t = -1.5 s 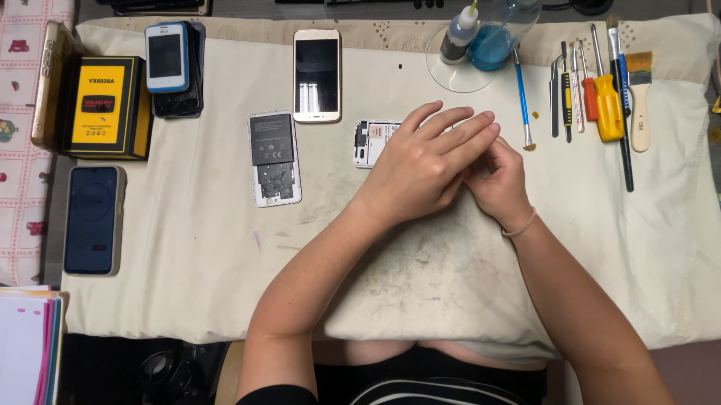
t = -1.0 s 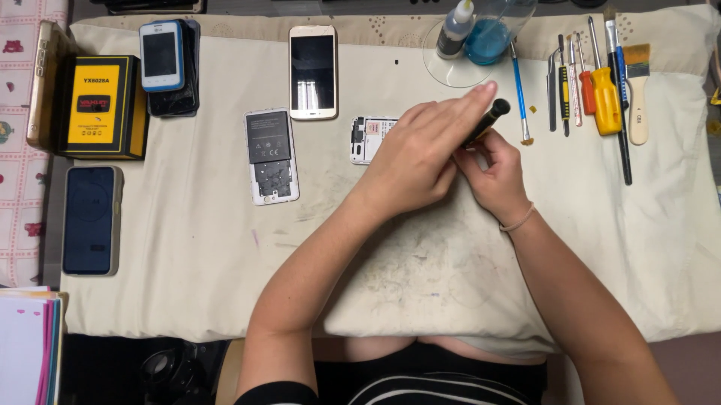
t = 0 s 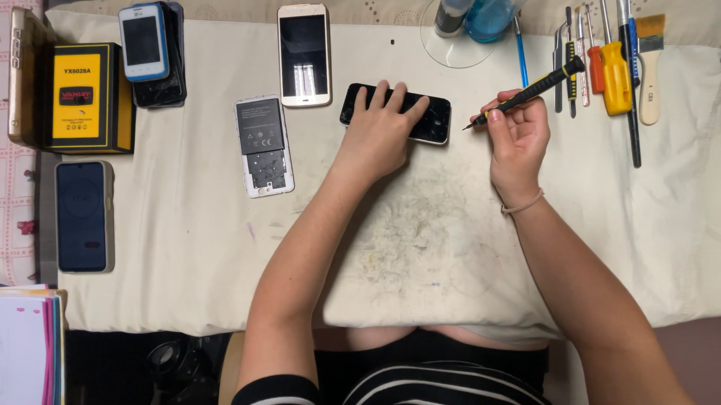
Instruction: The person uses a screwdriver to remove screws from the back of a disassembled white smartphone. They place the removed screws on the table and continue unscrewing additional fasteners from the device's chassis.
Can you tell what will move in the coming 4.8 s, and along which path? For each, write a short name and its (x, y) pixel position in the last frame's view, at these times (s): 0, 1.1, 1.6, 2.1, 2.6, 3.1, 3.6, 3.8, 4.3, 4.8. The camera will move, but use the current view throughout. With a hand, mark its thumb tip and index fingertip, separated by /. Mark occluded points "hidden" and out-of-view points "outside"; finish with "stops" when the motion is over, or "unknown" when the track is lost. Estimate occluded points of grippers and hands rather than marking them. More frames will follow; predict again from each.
black and yellow precision screwdriver: (525, 94) (511, 118) (483, 125) (548, 103) (488, 79) (486, 81) (464, 90) (479, 87) stops
disassembled white smartphone: (395, 114) (389, 144) (393, 139) (403, 131) (401, 132) (397, 142) stops
tiny dark screw: hidden (444, 117) (465, 104) (487, 89) hidden hidden hidden hidden hidden hidden
left hand: (400, 134)/(426, 106) (393, 177)/(395, 107) (391, 167)/(400, 118) (405, 160)/(407, 117) (409, 158)/(411, 110) (397, 179)/(401, 128) stops
right hand: (493, 109)/(503, 98) (482, 110)/(481, 91) (482, 103)/(472, 103) (523, 89)/(511, 76) (490, 61)/(499, 48) (492, 67)/(490, 50) (459, 61)/(457, 55) (465, 56)/(469, 51) (474, 56)/(467, 43) (463, 65)/(456, 59)

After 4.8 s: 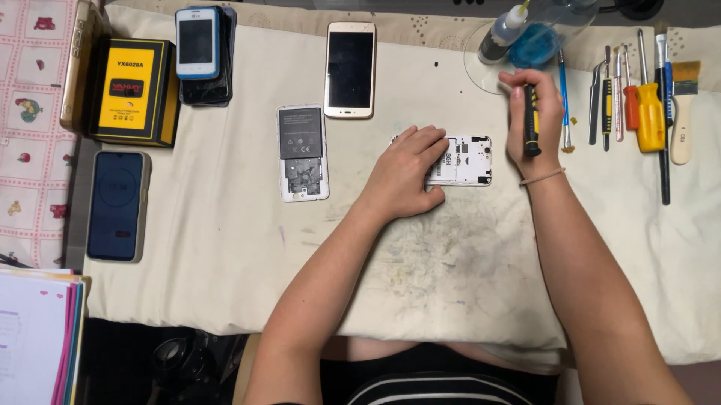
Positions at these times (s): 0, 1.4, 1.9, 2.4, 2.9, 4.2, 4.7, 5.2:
black and yellow precision screwdriver: (532, 116) (522, 156) (506, 155) (506, 163) hidden hidden hidden (496, 153)
left hand: (436, 187)/(447, 140) (460, 177)/(455, 136) (453, 175)/(458, 131) (526, 169)/(535, 164) (515, 150)/(507, 153) (514, 156)/(511, 157) stops
right hand: (515, 89)/(508, 83) (482, 158)/(483, 161) (470, 163)/(475, 162) (473, 160)/(482, 163) (479, 162)/(482, 168) (479, 168)/(478, 162) (472, 171)/(482, 161) (485, 165)/(477, 157)

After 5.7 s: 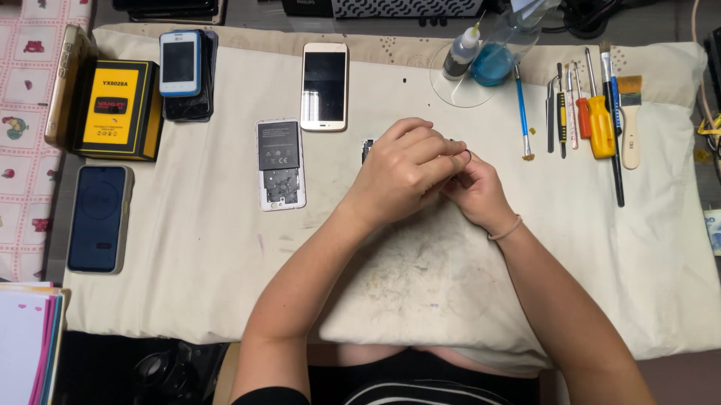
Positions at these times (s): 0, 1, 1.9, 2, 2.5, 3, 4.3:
black and yellow precision screwdriver: (456, 162) (458, 165) (475, 147) (474, 148) (476, 149) (478, 147) hidden
left hand: (461, 159)/(460, 164) (464, 159)/(462, 162) (407, 173)/(409, 138) (405, 183)/(409, 141) (403, 188)/(408, 143) (403, 188)/(408, 142) (461, 158)/(462, 158)
right hand: (438, 179)/(433, 163) (437, 180)/(443, 166) (452, 164)/(453, 153) (452, 164)/(453, 153) (452, 163)/(454, 154) (450, 162)/(455, 154) (438, 183)/(440, 166)

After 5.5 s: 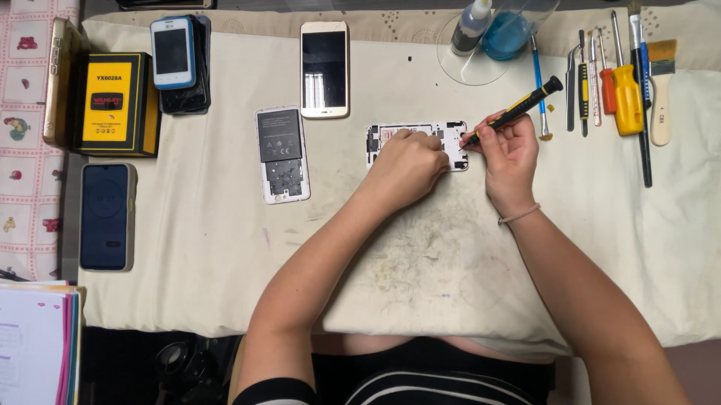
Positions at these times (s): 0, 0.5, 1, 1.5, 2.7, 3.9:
black and yellow precision screwdriver: (510, 114) (508, 112) (507, 113) (508, 112) (506, 112) (492, 114)
left hand: (442, 165)/(442, 165) (448, 166)/(443, 163) (446, 163)/(442, 156) (444, 161)/(439, 155) (421, 77)/(426, 72) (435, 186)/(418, 131)
right hand: (485, 125)/(490, 118) (482, 125)/(487, 120) (480, 126)/(486, 119) (481, 126)/(487, 120) (478, 128)/(487, 121) (463, 122)/(478, 114)

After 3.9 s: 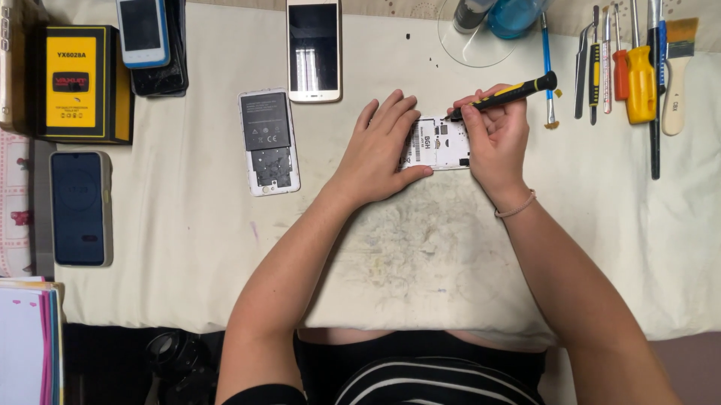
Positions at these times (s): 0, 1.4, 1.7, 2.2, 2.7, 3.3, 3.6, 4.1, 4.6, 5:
black and yellow precision screwdriver: (499, 98) (492, 75) (484, 77) (464, 85) hidden hidden hidden hidden (461, 85) (459, 93)
left hand: (435, 175)/(418, 115) (397, 37)/(407, 14) (388, 34)/(397, 10) (473, 83)/(478, 78) (470, 82)/(483, 77) (472, 76)/(472, 72) (475, 73)/(471, 74) (475, 77)/(485, 69) (479, 69)/(464, 72) (488, 73)/(454, 86)
right hand: (467, 106)/(485, 97) (459, 95)/(473, 92) (454, 99)/(460, 90) (449, 106)/(449, 97) (453, 109)/(452, 102) (458, 100)/(449, 94) (444, 108)/(456, 105) (461, 102)/(454, 102) (454, 114)/(461, 91) (449, 118)/(457, 115)

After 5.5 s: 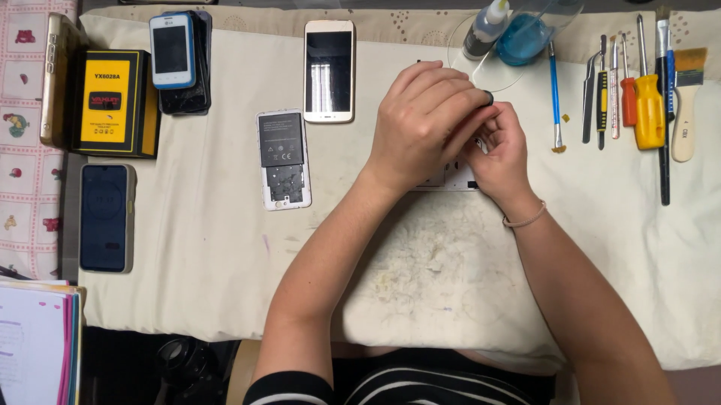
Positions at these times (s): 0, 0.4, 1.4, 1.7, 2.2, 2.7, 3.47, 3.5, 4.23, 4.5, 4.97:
black and yellow precision screwdriver: (473, 116) (476, 119) (476, 118) (477, 117) (488, 112) (497, 110) (537, 99) (537, 99) (534, 108) (525, 109) (508, 125)
left hand: (489, 101)/(481, 102) (488, 111)/(482, 114) (489, 107)/(479, 112) (489, 108)/(480, 111) (499, 113)/(492, 67) (430, 131)/(433, 129) (450, 142)/(454, 143) (450, 142)/(454, 142) (440, 79)/(440, 78) (430, 80)/(439, 78) (422, 83)/(433, 80)
right hand: (458, 132)/(469, 124) (465, 127)/(469, 124) (456, 136)/(467, 124) (461, 138)/(471, 124) (464, 132)/(472, 126) (469, 129)/(475, 117) (506, 112)/(516, 101) (506, 113)/(517, 101) (498, 112)/(515, 107) (490, 116)/(510, 111) (474, 138)/(493, 130)

